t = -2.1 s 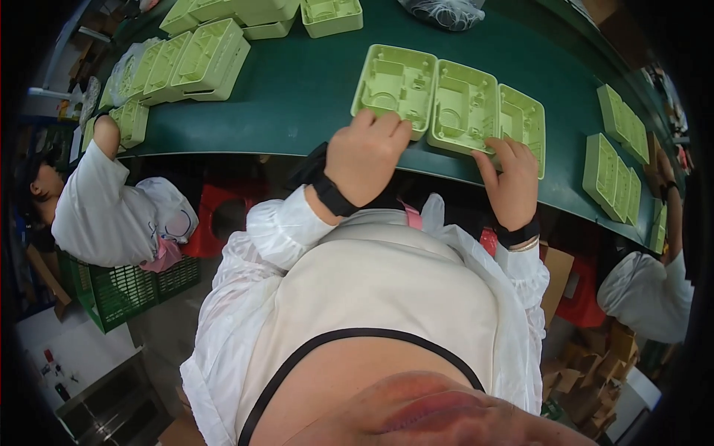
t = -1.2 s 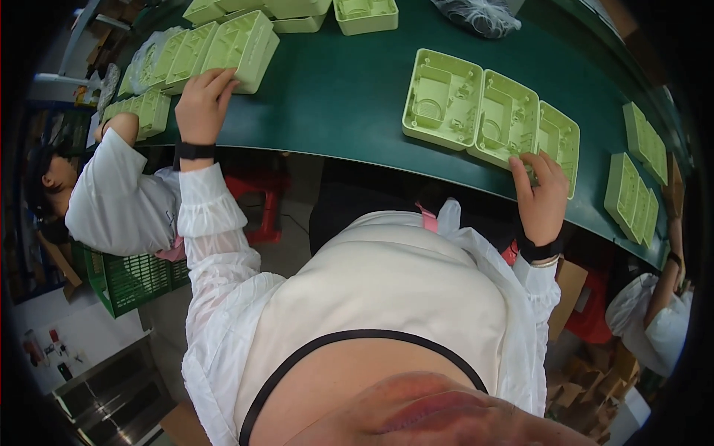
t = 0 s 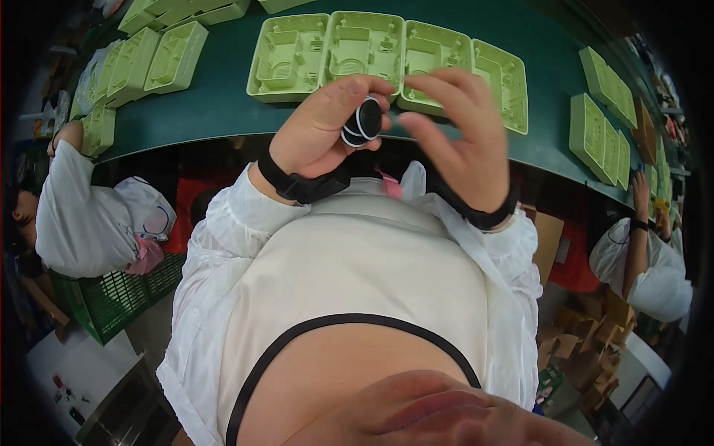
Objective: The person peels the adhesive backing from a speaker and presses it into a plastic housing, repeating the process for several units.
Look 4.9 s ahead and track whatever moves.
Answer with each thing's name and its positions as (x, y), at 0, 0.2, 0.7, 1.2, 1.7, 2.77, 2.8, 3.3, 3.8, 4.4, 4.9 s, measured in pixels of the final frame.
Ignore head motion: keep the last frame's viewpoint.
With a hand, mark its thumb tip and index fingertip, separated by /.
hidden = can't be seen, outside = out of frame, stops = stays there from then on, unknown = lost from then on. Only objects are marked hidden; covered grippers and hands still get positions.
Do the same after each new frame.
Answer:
stack of black round speakers: (363, 122) (376, 131) (361, 135) (354, 124) (368, 126) (441, 148) (442, 146) (456, 125) hidden hidden hidden
black round speaker: (369, 117) (383, 127) (408, 110) (391, 100) hidden (482, 138) (485, 133) (514, 119) (484, 97) stops
left hand: (349, 72)/(385, 86) (372, 81)/(403, 96) (390, 124)/(394, 123) (377, 115)/(379, 115) (390, 126)/(388, 120) (467, 131)/(469, 146) (468, 129)/(470, 143) (478, 106)/(484, 120) (431, 92)/(463, 83) stops
right hand: (416, 114)/(416, 90) (400, 124)/(398, 102) (418, 110)/(421, 96) (409, 111)/(409, 94) (411, 128)/(409, 117) (490, 161)/(504, 142) (492, 157)/(506, 139) (527, 126)/(532, 109) (496, 92)/(493, 91) (491, 92)/(491, 95) (491, 97)/(494, 101)

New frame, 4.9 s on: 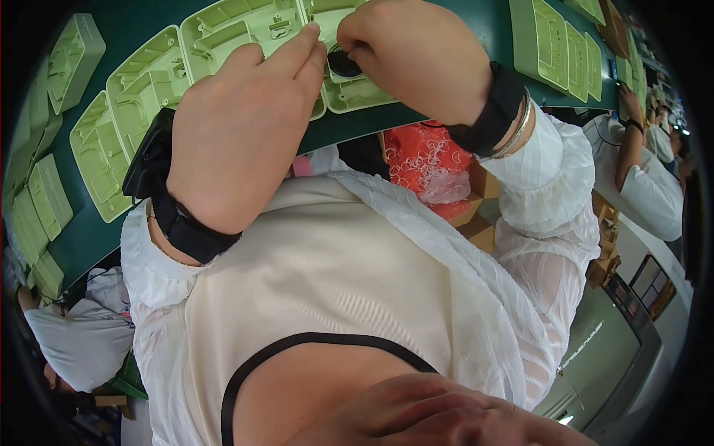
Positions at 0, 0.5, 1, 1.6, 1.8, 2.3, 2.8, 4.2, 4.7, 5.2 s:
stack of black round speakers: hidden hidden hidden hidden hidden hidden (189, 127) (134, 152) (121, 139) (147, 163)
black round speaker: hidden hidden hidden hidden hidden hidden (200, 105) (184, 72) (152, 81) (168, 109)
left hand: (271, 93)/(313, 49) (272, 95)/(316, 50) (273, 96)/(318, 48) (285, 100)/(327, 45) (284, 96)/(324, 46) (291, 79)/(320, 43) (151, 49)/(233, 1) (153, 120)/(171, 107) (148, 117)/(151, 110) (175, 143)/(167, 135)
right hand: (366, 48)/(373, 50) (371, 55)/(372, 53) (372, 44)/(364, 22) (358, 108)/(347, 60) (371, 114)/(353, 63) (369, 101)/(360, 52) (230, 123)/(208, 58) (181, 74)/(191, 36) (170, 107)/(155, 77) (208, 128)/(192, 112)

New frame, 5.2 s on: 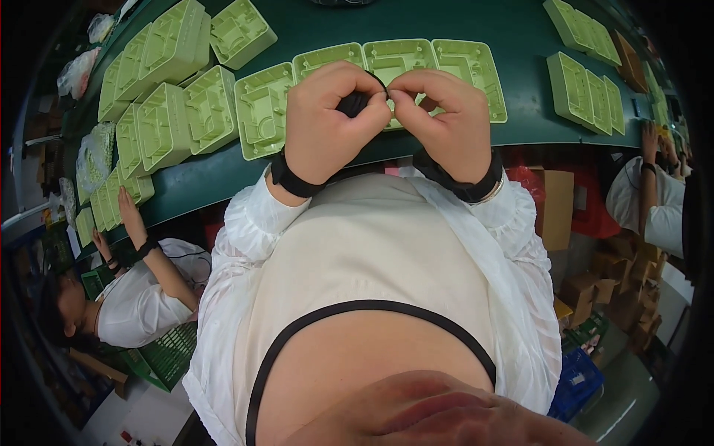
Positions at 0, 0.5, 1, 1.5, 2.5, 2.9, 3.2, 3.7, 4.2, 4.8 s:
stack of black round speakers: (351, 105) (356, 113) (356, 132) (324, 115) hidden hidden hidden hidden hidden hidden
black round speaker: (376, 83) (406, 122) (404, 107) (403, 84) (391, 102) (390, 101) (393, 102) (391, 98) stops
left hand: (376, 100)/(374, 94) (384, 122)/(385, 124) (376, 99)/(389, 105) (353, 109)/(359, 93) (357, 95)/(364, 78) (358, 95)/(365, 80) (358, 96)/(366, 80) (359, 98)/(368, 80) (357, 101)/(368, 79) (363, 100)/(370, 82)
right hand: (398, 99)/(393, 88) (533, 193)/(531, 192) (435, 121)/(435, 99) (419, 83)/(418, 77) (400, 92)/(402, 91) (400, 96)/(407, 97) (404, 96)/(408, 96) (411, 103)/(402, 78) (404, 135)/(393, 96) (411, 124)/(398, 93)

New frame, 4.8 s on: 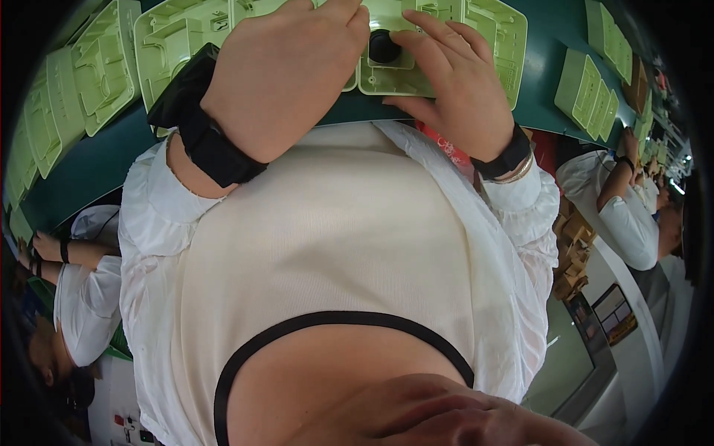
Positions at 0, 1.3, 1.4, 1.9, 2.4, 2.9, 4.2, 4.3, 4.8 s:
stack of black round speakers: hidden (280, 21) (269, 22) (240, 53) (225, 45) (243, 56) (227, 141) (185, 109) hidden
black round speaker: (384, 46) hidden hidden (381, 65) hidden hidden hidden hidden hidden
black round speaker: hidden (295, 39) (312, 26) (346, 11) (286, 5) (292, 20) (311, 64) (302, 18) (285, 45)
left hand: (341, 47)/(356, 19) outside outside (301, 37)/(311, 27) (285, 24)/(297, 18) (293, 46)/(291, 39) (256, 102)/(280, 83) (237, 105)/(249, 71) (237, 108)/(238, 63)
right hand: (399, 84)/(394, 42) (333, 27)/outside (345, 23)/outside (363, 11)/outside (333, 33)/(320, 16) (333, 50)/(322, 36) (349, 67)/(354, 45) (333, 34)/(333, 14) (293, 35)/(291, 24)

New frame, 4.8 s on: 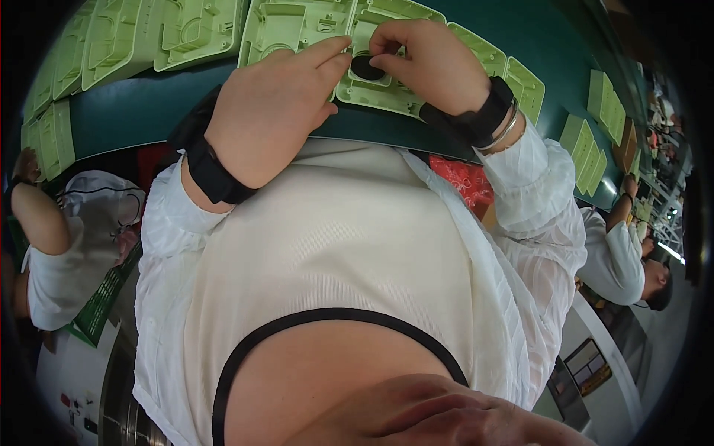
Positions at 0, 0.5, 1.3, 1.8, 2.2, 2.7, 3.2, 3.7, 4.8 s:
stack of black round speakers: hidden hidden hidden hidden hidden hidden (268, 52) (291, 68) (257, 65)
black round speaker: hidden hidden hidden hidden hidden hidden hidden (292, 75) (317, 36)
left hand: (321, 103)/(342, 64) (320, 100)/(343, 62) (321, 101)/(344, 62) (322, 100)/(344, 62) (323, 99)/(347, 60) (323, 100)/(344, 64) (326, 48)/(333, 13) outside/(318, 12) (305, 51)/(311, 49)
right hand: (380, 61)/(379, 52) (379, 61)/(378, 52) (385, 68)/(385, 64) (392, 75)/(392, 54) (362, 112)/(358, 60) (371, 108)/(370, 65) (362, 91)/(360, 37) (321, 75)/(315, 51) (345, 61)/(343, 39)

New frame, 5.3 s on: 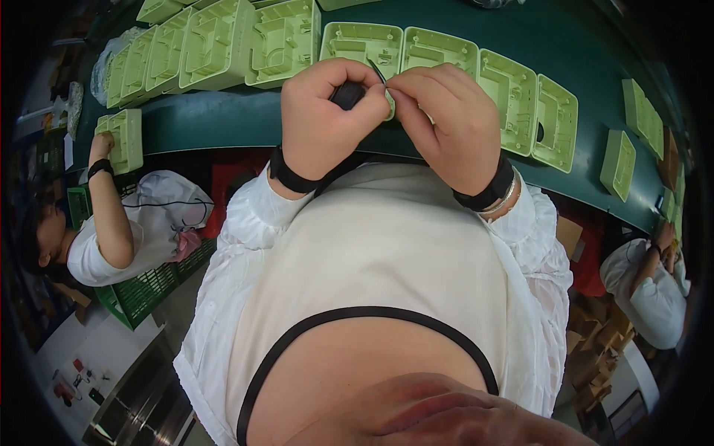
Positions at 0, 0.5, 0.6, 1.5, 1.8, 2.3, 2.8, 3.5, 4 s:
light green plastic housing: (360, 56) (360, 56) (360, 56) (360, 56) (360, 56) (372, 83) (392, 86) stops
stack of black round speakers: (347, 96) (412, 148) (403, 149) (283, 141) (270, 123) (310, 114) (336, 112) stops
black round speaker: (377, 72) (463, 162) (446, 161) (314, 92) (320, 70) (349, 79) (376, 88) stops
left hand: (379, 91)/(374, 88) (435, 162)/(433, 154) (426, 166)/(425, 161) (291, 114)/(312, 110) (295, 108)/(288, 95) (329, 112)/(323, 90) (356, 116)/(348, 85) unknown
right hand: (401, 96)/(397, 83) (524, 189)/(522, 181) (554, 232)/(553, 225) (352, 97)/(339, 71) (339, 59)/(340, 52) (363, 70)/(366, 65) (388, 78)/(391, 76) (385, 75)/(384, 71) (385, 76)/(394, 78)

